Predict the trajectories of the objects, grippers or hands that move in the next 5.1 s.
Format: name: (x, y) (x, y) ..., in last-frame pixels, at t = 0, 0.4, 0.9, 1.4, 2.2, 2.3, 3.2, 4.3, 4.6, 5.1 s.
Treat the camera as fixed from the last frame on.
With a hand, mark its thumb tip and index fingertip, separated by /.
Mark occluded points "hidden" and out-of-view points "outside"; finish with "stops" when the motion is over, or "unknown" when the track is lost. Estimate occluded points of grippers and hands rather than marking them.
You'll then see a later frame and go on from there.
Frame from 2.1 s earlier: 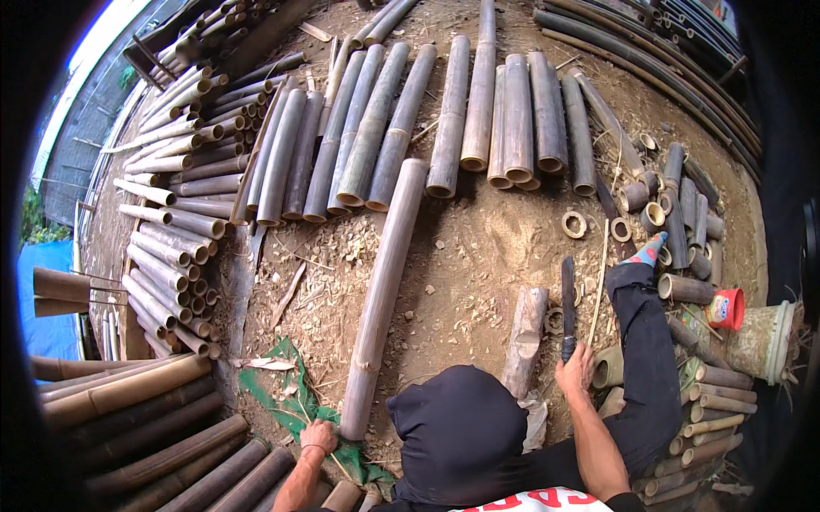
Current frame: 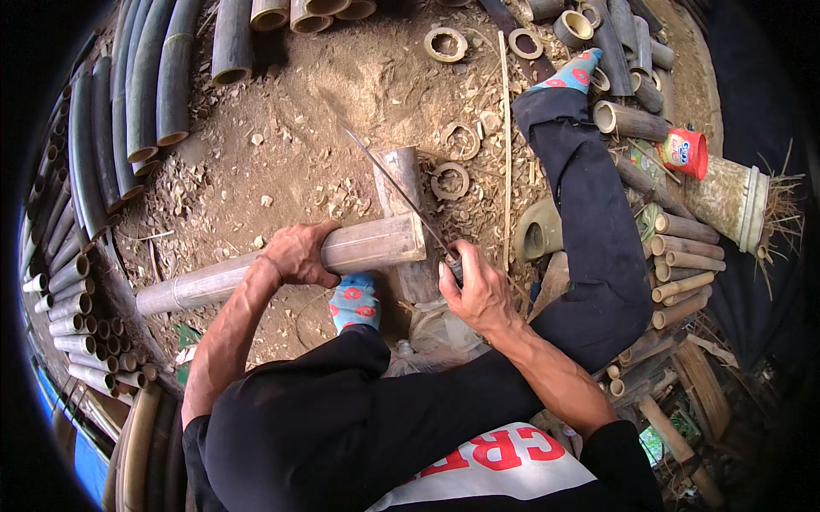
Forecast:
machete: (407, 202) (410, 202) (399, 172) (412, 203) (402, 192) (402, 152) (404, 198) (412, 159) (416, 152) (412, 197)
left hand: (332, 281)/(338, 232) (335, 279)/(335, 236) (334, 282)/(334, 238) (337, 281)/(334, 229) (331, 266)/(329, 229) (330, 269)/(329, 231) (330, 262)/(329, 226) (310, 271)/(308, 229) (308, 268)/(307, 228) (308, 262)/(305, 225)
right hand: (442, 266)/(454, 243) (441, 252)/(450, 234) (433, 254)/(444, 233) (439, 245)/(452, 233) (434, 254)/(447, 237) (433, 259)/(446, 239) (437, 252)/(451, 238) stops

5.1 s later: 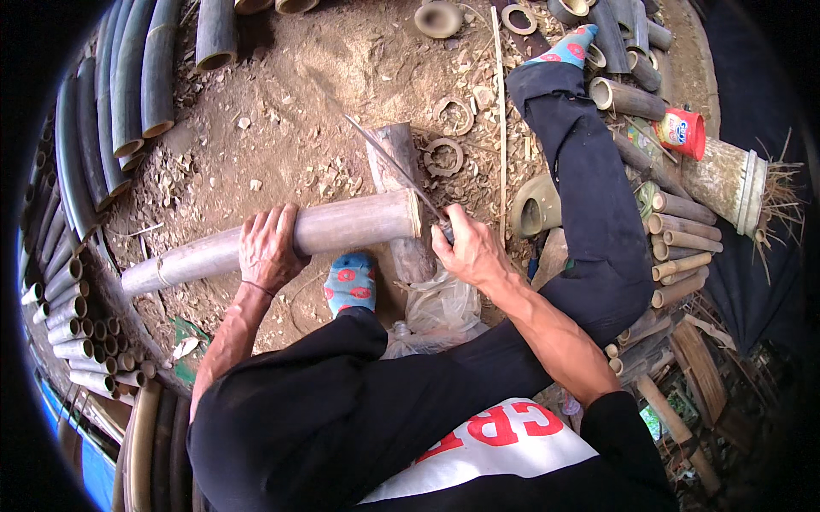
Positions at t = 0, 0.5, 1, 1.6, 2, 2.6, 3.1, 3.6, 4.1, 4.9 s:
machete: (402, 177) (404, 148) (397, 159) (403, 173) (406, 172) (407, 186) (401, 168) (409, 130) (406, 180) (406, 141)
left hand: (297, 248)/(293, 209) (299, 247)/(290, 212) (312, 261)/(313, 210) (315, 249)/(313, 212) (311, 250)/(308, 212) (309, 247)/(306, 208) (309, 239)/(305, 204) (310, 243)/(305, 209) (315, 247)/(307, 204) (314, 256)/(314, 211)

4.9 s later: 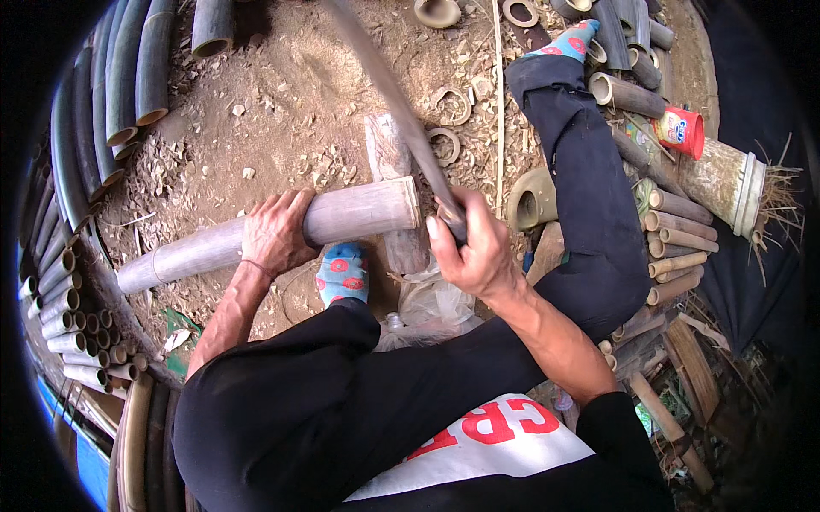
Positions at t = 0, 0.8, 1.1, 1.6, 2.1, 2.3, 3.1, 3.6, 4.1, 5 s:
machete: (409, 124) (427, 147) (422, 109) (407, 147) (415, 118) (415, 162) (406, 130) (414, 155) (407, 159) (412, 119)
left hand: (311, 241)/(312, 195) (311, 232)/(309, 193) (312, 232)/(308, 192) (315, 246)/(308, 200) (315, 241)/(306, 202) (315, 235)/(307, 197) (311, 233)/(304, 202) (318, 254)/(319, 198) stops

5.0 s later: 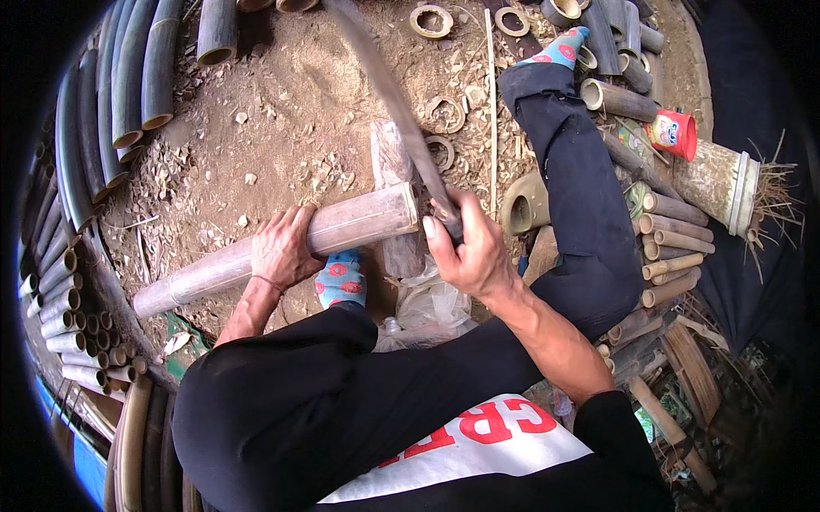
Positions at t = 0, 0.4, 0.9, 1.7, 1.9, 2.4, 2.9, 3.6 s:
pale bamboo tube: (275, 247) (277, 243) (279, 240) (278, 245) (273, 240) (264, 241) (264, 243) (257, 238)
machete: (407, 125) (425, 114) (411, 162) (417, 161) (438, 159) (408, 180) (394, 168) (489, 144)
left hand: (319, 252)/(315, 208) (315, 248)/(312, 208) (317, 242)/(315, 204) (319, 251)/(326, 204) (320, 250)/(323, 193) (298, 254)/(292, 214) (300, 251)/(292, 217) (241, 270)/(225, 230)
right hand: (429, 221)/(442, 201) (437, 217)/(450, 197) (437, 215)/(450, 204) (445, 220)/(458, 211) (462, 222)/(476, 207) (462, 231)/(470, 206) (449, 241)/(458, 208) (488, 199)/(498, 194)

